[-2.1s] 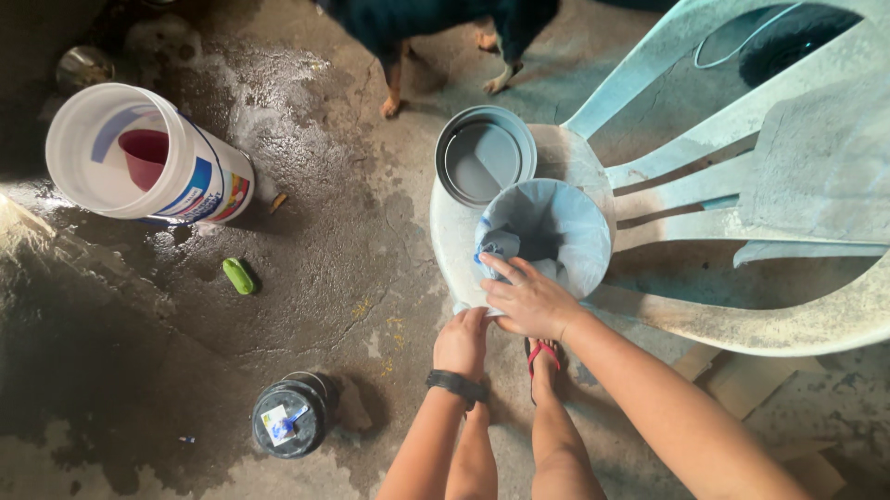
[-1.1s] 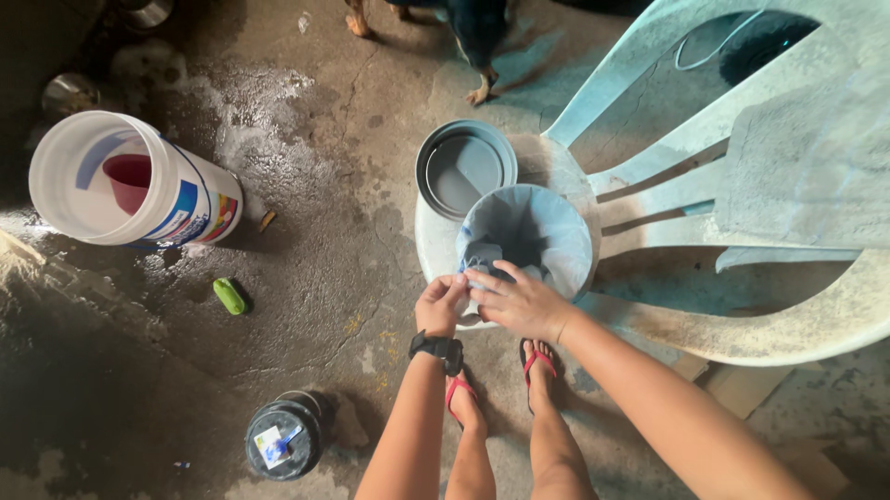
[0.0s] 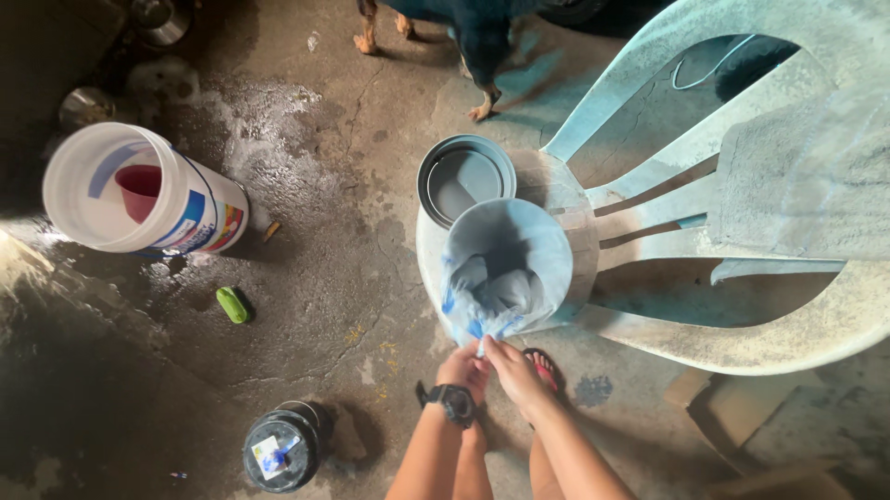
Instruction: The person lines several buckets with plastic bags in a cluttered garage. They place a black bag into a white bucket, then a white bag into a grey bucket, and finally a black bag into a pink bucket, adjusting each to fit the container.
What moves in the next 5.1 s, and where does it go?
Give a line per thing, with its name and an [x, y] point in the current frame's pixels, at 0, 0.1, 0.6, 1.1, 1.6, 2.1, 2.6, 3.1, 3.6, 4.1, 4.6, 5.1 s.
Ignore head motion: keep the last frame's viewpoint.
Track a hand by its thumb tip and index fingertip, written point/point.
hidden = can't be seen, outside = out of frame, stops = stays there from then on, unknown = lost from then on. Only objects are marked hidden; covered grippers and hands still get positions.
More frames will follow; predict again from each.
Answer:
translucent plastic bag with blue print: [503, 272] [496, 272] [506, 269] [518, 264] [516, 263] [504, 277] [528, 267] [527, 253] [529, 253] [532, 259] [531, 254] [528, 252]
small grey bin: [508, 267] [501, 267] [510, 264] [521, 262] [505, 263] [504, 273] [533, 264] [537, 249] stops
left hand: [479, 339]/[482, 340] [487, 342]/[489, 345] [515, 329]/[503, 330] [514, 329]/[506, 340] [503, 333]/[492, 330] [499, 343]/[483, 339] [486, 329]/[482, 328] [481, 306]/[482, 313] [484, 304]/[489, 314] [492, 321]/[505, 308] [489, 307]/[493, 296] [487, 308]/[488, 299]
right hand: [490, 343]/[477, 348] [484, 330]/[484, 348] [510, 331]/[506, 335] [501, 276]/[494, 267] [501, 302]/[495, 300] [503, 286]/[492, 268] [573, 284]/[606, 257] [512, 325]/[504, 320] [497, 307]/[485, 304] [500, 319]/[492, 318] [511, 336]/[511, 321] [509, 314]/[514, 312]

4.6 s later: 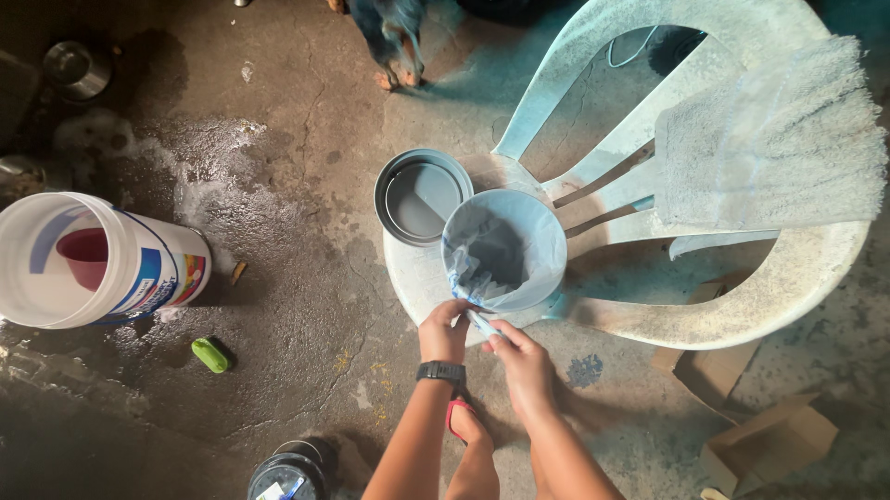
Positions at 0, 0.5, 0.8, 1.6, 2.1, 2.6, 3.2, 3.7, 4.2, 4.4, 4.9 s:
left hand: [466, 313]/[468, 302] [466, 312]/[467, 303] [464, 314]/[464, 308] [476, 312]/[474, 323] [473, 315]/[468, 305] [480, 316]/[475, 309] [487, 317]/[479, 311] [482, 310]/[477, 302] [486, 314]/[483, 309] [478, 312]/[476, 307] [484, 312]/[484, 311]
right hand: [491, 340]/[489, 324] [489, 315]/[493, 313] [491, 322]/[492, 316] [488, 322]/[514, 318] [480, 327]/[487, 317] [491, 317]/[490, 311] [494, 313]/[491, 314] [491, 309]/[485, 306] [490, 309]/[487, 308] [493, 314]/[492, 310] [495, 319]/[511, 317]

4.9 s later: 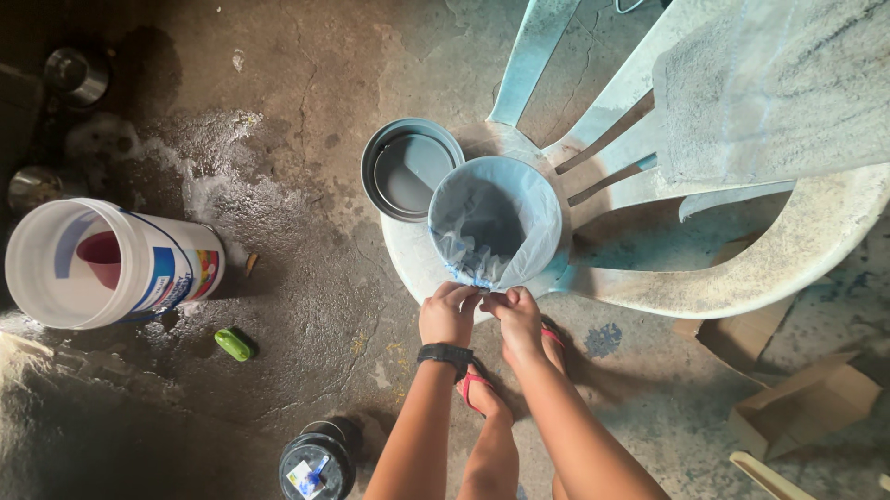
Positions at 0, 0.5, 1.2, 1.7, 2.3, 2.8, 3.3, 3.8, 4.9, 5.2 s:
translucent plastic bag with blue print: [494, 225] [499, 230] [493, 234] [492, 235] [496, 234] [501, 247] [483, 227] [487, 218] [474, 225] [480, 227]
small grey bin: [495, 222] [495, 222] [495, 222] [495, 222] [495, 222] [495, 222] [495, 222] [483, 217] [463, 217] [470, 222]
left hand: [476, 294]/[476, 292] [480, 299]/[480, 301] [485, 324]/[478, 311] [472, 309]/[467, 307] [458, 327]/[463, 320] [440, 280]/[452, 279] [493, 283]/[483, 285] [483, 293]/[486, 296] [470, 293]/[461, 293] [466, 302]/[455, 293]
right hand: [489, 299]/[506, 297] [491, 308]/[494, 299] [495, 309]/[492, 304] [493, 301]/[490, 303] [499, 294]/[494, 290] [568, 320]/[577, 302] [493, 318]/[490, 301] [480, 252]/[472, 235] [475, 219]/[467, 215] [479, 296]/[471, 307]

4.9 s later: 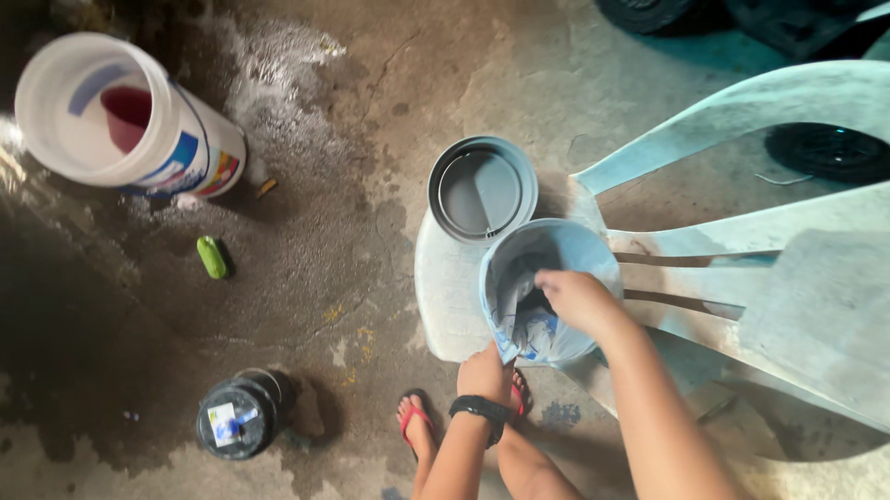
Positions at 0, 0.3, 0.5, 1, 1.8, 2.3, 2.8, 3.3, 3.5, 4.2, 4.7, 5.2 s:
translucent plastic bag with blue print: [542, 292] [546, 295] [550, 288] [557, 289] [552, 304] [549, 300] [549, 296] [541, 291] [548, 291] [551, 263] [549, 263] [539, 276]
small grey bin: [549, 292] [552, 297] [556, 294] [561, 299] [561, 299] [561, 299] [561, 299] [561, 299] [561, 299] [544, 270] [536, 271] [537, 279]
left hand: [511, 358]/[501, 353] [503, 365]/[494, 350] [503, 364]/[498, 353] [498, 361]/[503, 354] [522, 368]/[532, 381] [526, 368]/[519, 367] [509, 368]/[507, 366] [522, 359]/[532, 366] [522, 362]/[525, 365] [526, 344]/[527, 353] [519, 345]/[522, 348] [513, 355]/[500, 358]
right hand: [548, 288]/[539, 279] [529, 374]/[513, 378] [512, 346]/[496, 356] [528, 346]/[520, 354] [540, 377]/[532, 404] [533, 369]/[520, 364] [536, 360]/[521, 359] [528, 366]/[529, 392] [534, 366]/[525, 390] [514, 302]/[519, 309] [517, 294]/[522, 295] [528, 294]/[524, 297]

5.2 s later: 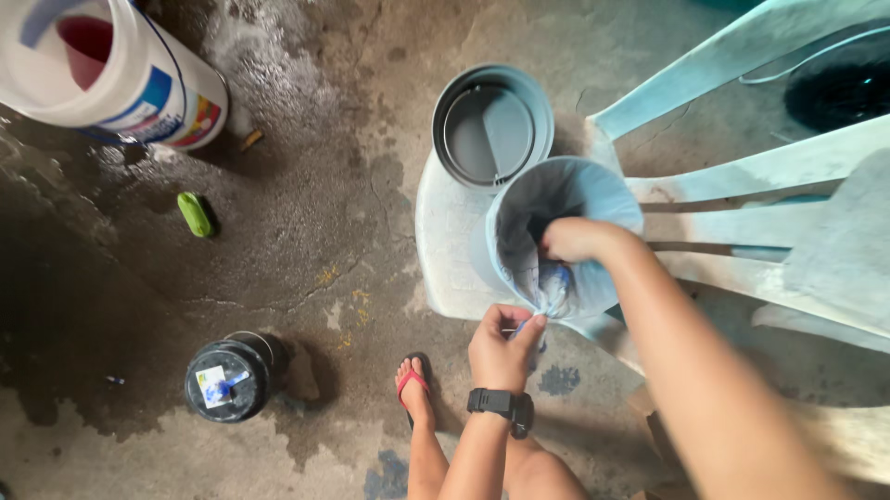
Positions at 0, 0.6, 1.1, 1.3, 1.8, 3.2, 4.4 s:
translucent plastic bag with blue print: [565, 236] [563, 242] [574, 253] [572, 255] [569, 253] [546, 243] [560, 237]
small grey bin: [562, 239] [580, 251] stops
left hand: [540, 319]/[524, 323] [529, 337]/[536, 320] [541, 358]/[562, 344] [530, 349]/[557, 335] [538, 337]/[542, 325] [515, 317]/[516, 313] [519, 314]/[526, 313]
right hand: [548, 257]/[542, 262] [540, 322]/[523, 315] [537, 325]/[532, 326] [541, 335]/[540, 348] [567, 360]/[564, 338] [526, 335]/[561, 312] [547, 320]/[552, 312]

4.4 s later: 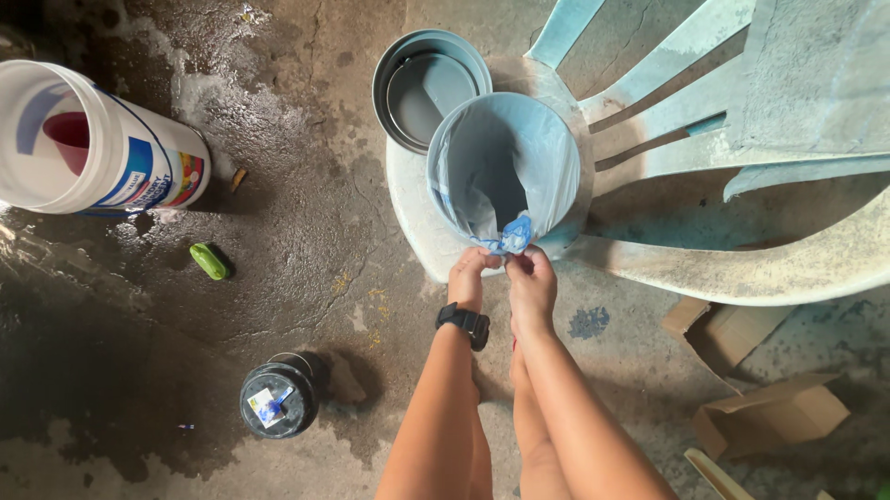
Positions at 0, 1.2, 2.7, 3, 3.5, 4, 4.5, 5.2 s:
translucent plastic bag with blue print: [503, 175] [506, 167] [507, 177] [496, 184] [500, 176] [499, 204] [498, 238] [498, 238]
small grey bin: [505, 171] [505, 171] [512, 183] [499, 195] [499, 185] [502, 203] [504, 191] [512, 204]
round grey bin lid: [431, 90] [431, 90] [431, 90] [417, 85] outside [521, 140] [523, 118] [530, 120]
left hand: [487, 259]/[493, 256] [495, 248]/[494, 244] [414, 184]/[415, 180] [399, 145]/[396, 139] [366, 112]/[377, 55] [505, 289]/[526, 239] [462, 164]/[426, 128] [467, 200]/[435, 160]
right hand: [508, 255]/[511, 246] [522, 257]/[521, 245] [471, 258]/[486, 258] [472, 263]/[467, 253] [462, 256]/[471, 242] [570, 190]/[582, 166] [567, 167]/[574, 151] [571, 161]/[595, 151]

